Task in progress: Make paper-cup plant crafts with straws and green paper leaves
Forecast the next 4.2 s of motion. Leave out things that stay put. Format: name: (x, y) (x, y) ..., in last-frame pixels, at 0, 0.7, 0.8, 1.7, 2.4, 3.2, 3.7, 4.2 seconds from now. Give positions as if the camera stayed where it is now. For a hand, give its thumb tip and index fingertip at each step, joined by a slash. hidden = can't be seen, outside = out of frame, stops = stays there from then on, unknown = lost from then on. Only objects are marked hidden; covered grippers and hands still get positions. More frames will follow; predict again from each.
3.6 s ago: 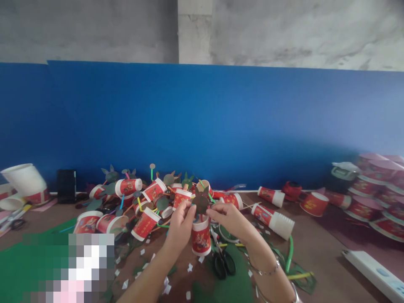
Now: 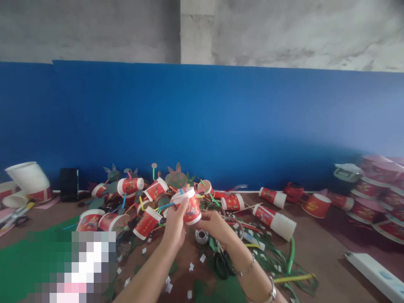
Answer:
red paper-cup craft with straws and leaf cutout: (189, 206) (190, 209) (191, 209) (199, 217) (181, 250) (183, 273) stops
left hand: (189, 198)/(189, 193) (196, 204)/(191, 194) (198, 206)/(192, 196) (198, 206)/(194, 195) (171, 217)/(181, 214) (178, 222)/(182, 216) (190, 231)/(189, 223) (193, 226)/(192, 224)
right hand: (192, 224)/(189, 226) (193, 233)/(190, 231) (192, 231)/(189, 228) (216, 198)/(207, 201) (199, 225)/(198, 226) (201, 209)/(198, 215) (202, 210)/(199, 214) (214, 216)/(206, 202)

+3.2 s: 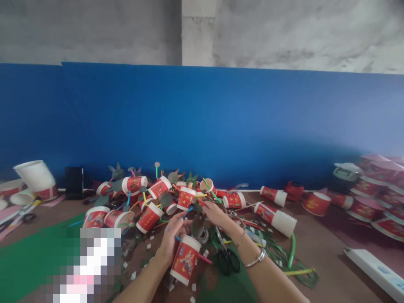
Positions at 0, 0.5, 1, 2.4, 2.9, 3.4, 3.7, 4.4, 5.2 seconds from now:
red paper-cup craft with straws and leaf cutout: (186, 258) (186, 258) (186, 258) (211, 240) stops
white marker with red ends: hidden hidden hidden (233, 237) (229, 240) (229, 240) (228, 240) (220, 248) (220, 245)
left hand: (182, 218)/(185, 213) (194, 227)/(192, 220) (196, 223)/(195, 221) (201, 219)/(199, 223) (199, 218)/(198, 225) stops
right hand: (203, 207)/(201, 212) (204, 208)/(201, 212) (216, 213)/(209, 200) (220, 223)/(220, 225) (218, 227)/(218, 229) (218, 227)/(217, 229) (218, 227)/(217, 229) (212, 234)/(213, 236) (211, 231)/(212, 235)

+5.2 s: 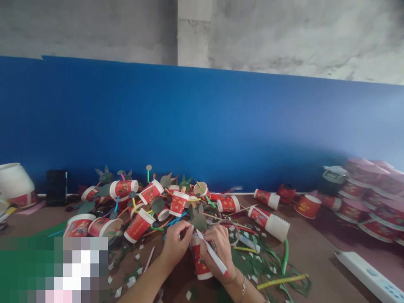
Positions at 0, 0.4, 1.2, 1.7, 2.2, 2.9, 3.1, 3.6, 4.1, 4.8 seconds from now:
white marker with red ends: (213, 253) (213, 253) (213, 254) (218, 249) (227, 235) (219, 248) (217, 247) (217, 255) (213, 251) (224, 249)
left hand: (192, 226)/(192, 235) (193, 226)/(192, 235) (192, 226)/(192, 235) (191, 224)/(191, 233) (187, 221)/(186, 229) (188, 223)/(188, 231) stops
right hand: (204, 238)/(205, 242) (204, 239)/(205, 243) (205, 239)/(206, 244) (210, 236)/(208, 233) (220, 222)/(216, 215) (210, 234)/(208, 240) (209, 234)/(207, 240) (208, 238)/(207, 245) (205, 237)/(205, 243) (216, 235)/(214, 242)

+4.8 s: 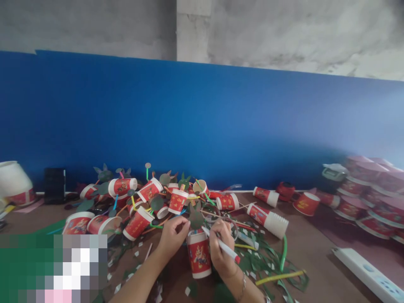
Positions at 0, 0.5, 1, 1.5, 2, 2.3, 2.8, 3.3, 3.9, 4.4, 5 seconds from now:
red paper-cup craft with straws and leaf cutout: (199, 253) (199, 253) (199, 253) (178, 269) (178, 269) (178, 269) (178, 269) (178, 269) (178, 269) (178, 269) (175, 251)
white marker with red ends: (222, 246) (220, 244) (222, 243) (221, 222) (204, 231) (208, 226) (218, 216) (216, 217) (215, 222) (211, 221) (199, 236)
left hand: (189, 221)/(188, 231) (189, 221)/(188, 231) (189, 222)/(188, 231) (183, 229)/(180, 236) (181, 219)/(181, 224) (193, 226)/(198, 215) (191, 218)/(193, 216) (194, 225)/(197, 222) (199, 227)/(198, 231) (191, 241)/(189, 225) (177, 233)/(188, 229)
right hand: (214, 232)/(213, 239) (212, 230)/(211, 238) (215, 229)/(212, 236) (212, 221)/(211, 216) (209, 234)/(199, 223) (207, 227)/(200, 215) (214, 205)/(210, 217) (211, 209)/(207, 225) (208, 214)/(210, 226) (206, 215)/(207, 225) (199, 295)/(189, 288)

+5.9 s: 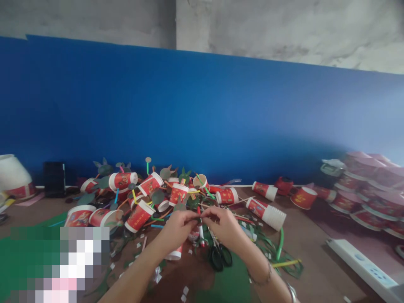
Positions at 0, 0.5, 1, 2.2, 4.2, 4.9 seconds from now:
thin white tape roll: (224, 219) (220, 215) (208, 208) (198, 209) (236, 230) (236, 230)
small green paper piece: (199, 217) (196, 215) (201, 209) (197, 213) hidden hidden
left hand: (198, 222)/(205, 220) (195, 215)/(196, 217) (202, 223)/(205, 208) (196, 214)/(196, 219) unknown
right hand: (207, 218)/(202, 219) (226, 224)/(221, 224) (209, 217)/(206, 217) (202, 216)/(202, 223) (199, 216)/(198, 219) (200, 220)/(198, 214)

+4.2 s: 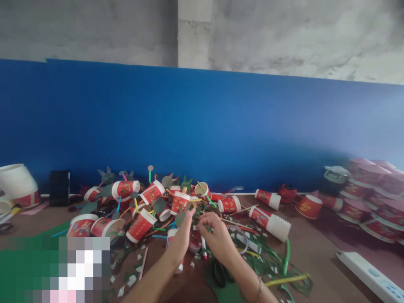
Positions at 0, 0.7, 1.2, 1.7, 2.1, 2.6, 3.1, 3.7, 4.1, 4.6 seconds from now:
small green paper piece: hidden hidden (201, 221) (200, 220) (198, 220) (199, 220) (192, 219) (200, 219) (199, 221) (189, 220)
right hand: (200, 225)/(199, 229) (201, 230)/(200, 223) (202, 218)/(204, 226) (204, 216)/(204, 222) (203, 221)/(197, 225) (204, 222)/(199, 230) (212, 227)/(212, 233) (202, 220)/(204, 228) (202, 227)/(200, 221) (206, 236)/(204, 236)

